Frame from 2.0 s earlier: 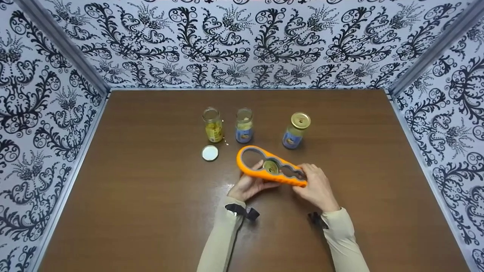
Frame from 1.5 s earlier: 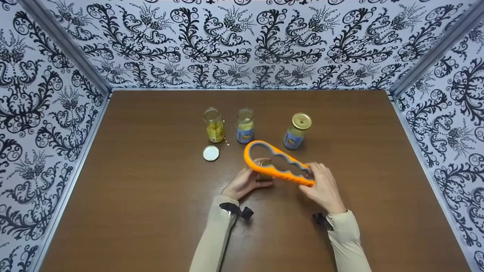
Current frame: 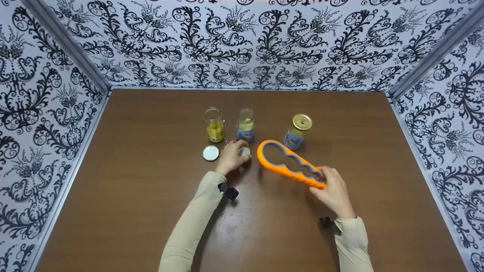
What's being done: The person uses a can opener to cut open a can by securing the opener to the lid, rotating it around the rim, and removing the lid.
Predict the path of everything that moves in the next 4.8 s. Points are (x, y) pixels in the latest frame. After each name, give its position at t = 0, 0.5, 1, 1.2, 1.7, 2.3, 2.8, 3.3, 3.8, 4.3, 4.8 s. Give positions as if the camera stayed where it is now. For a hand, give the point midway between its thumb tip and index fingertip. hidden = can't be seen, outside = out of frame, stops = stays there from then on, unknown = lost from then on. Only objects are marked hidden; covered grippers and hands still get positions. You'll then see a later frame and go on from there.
orange jar opener: (291, 165) (293, 165) (296, 166) (299, 166) (316, 171) (329, 172) (331, 175) (332, 176) (332, 176) (336, 176) (340, 168)
gold jar lid with white underside: (302, 122) (302, 122) (302, 122) (302, 122) (302, 122) (302, 122) (302, 122) (302, 122) (301, 122) (297, 130) (294, 138)
glass jar with blue label: (296, 136) (296, 136) (296, 136) (296, 136) (296, 136) (296, 136) (296, 136) (296, 135) (296, 134) (291, 142) (288, 150)
left hand: (252, 153) (252, 156) (253, 156) (253, 155) (262, 155) (275, 149) (287, 144) (297, 141) (300, 141) (297, 146) (293, 156)
right hand: (314, 181) (316, 182) (319, 184) (322, 185) (339, 190) (352, 194) (354, 196) (353, 198) (353, 198) (358, 199) (362, 192)

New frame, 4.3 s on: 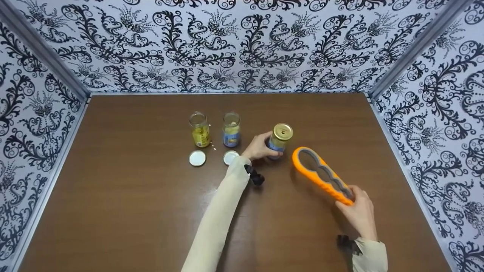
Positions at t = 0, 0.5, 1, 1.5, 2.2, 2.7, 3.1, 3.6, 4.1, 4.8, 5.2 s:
orange jar opener: (322, 175) (326, 167) (324, 160) (290, 161) (278, 162) (278, 167) (279, 177) (285, 180) (296, 161) (309, 153) (317, 157)
gold jar lid with white underside: (283, 131) (279, 140) (276, 151) (277, 158) (277, 161) (277, 167) (278, 176) (287, 178) (297, 161) (308, 153) (315, 157)
glass jar with blue label: (278, 144) (274, 152) (271, 163) (270, 171) (270, 175) (271, 180) (269, 186) (273, 187) (269, 186) (265, 171) (267, 162)
left hand: (283, 148) (280, 157) (277, 167) (278, 173) (277, 178) (276, 184) (277, 193) (278, 195) (273, 193) (271, 176) (272, 169)
right hand: (344, 197) (347, 190) (347, 181) (319, 175) (306, 173) (305, 172) (304, 171) (304, 170) (318, 165) (332, 166) (342, 172)

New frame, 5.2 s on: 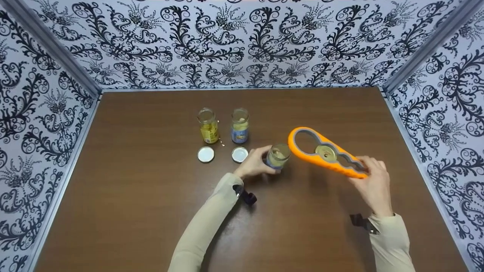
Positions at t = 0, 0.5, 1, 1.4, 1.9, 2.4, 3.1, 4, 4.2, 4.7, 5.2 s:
orange jar opener: (327, 154) (335, 160) (334, 162) (333, 163) (329, 165) (327, 168) (323, 169) (314, 170) (312, 170) (299, 173) (293, 169)
gold jar lid with white underside: (326, 154) (334, 160) (333, 162) (331, 164) (328, 165) (325, 168) (321, 169) (314, 170) (311, 170) (298, 173) (292, 170)
glass jar with blue label: (276, 159) (276, 148) (276, 139) (275, 132) stops
left hand: (281, 166) (281, 154) (279, 145) (279, 138) (279, 134) (276, 135) (270, 145) (279, 159) (282, 161) (290, 165) unknown
right hand: (353, 170) (360, 177) (358, 181) (356, 182) (353, 183) (350, 186) (346, 187) (338, 186) (336, 185) (324, 183) (317, 179)

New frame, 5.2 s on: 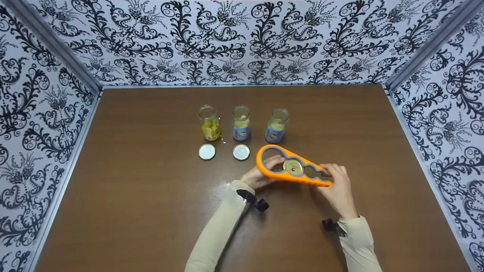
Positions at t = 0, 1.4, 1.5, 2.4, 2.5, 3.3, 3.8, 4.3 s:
orange jar opener: (294, 167) (303, 162) (306, 161) (320, 162) (320, 162) (321, 165) (321, 165) (326, 166)
gold jar lid with white underside: (293, 168) (284, 163) (284, 163) (278, 154) stops
right hand: (318, 177) (328, 176) (330, 176) (345, 179) (345, 179) (347, 182) (345, 183) (351, 184)

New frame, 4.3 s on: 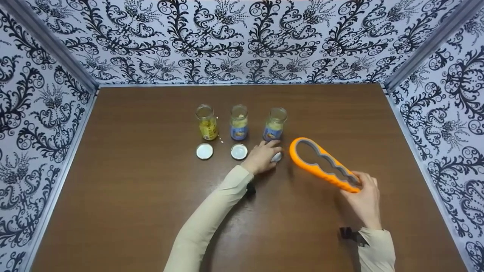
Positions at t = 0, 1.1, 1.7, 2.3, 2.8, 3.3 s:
orange jar opener: (324, 165) (322, 177) (301, 181) (288, 183) (284, 181) (284, 179)
left hand: (281, 160) (261, 160) (239, 162) (229, 162) (225, 164) unknown
right hand: (349, 183) (345, 194) (327, 192) (313, 188) (307, 185) unknown

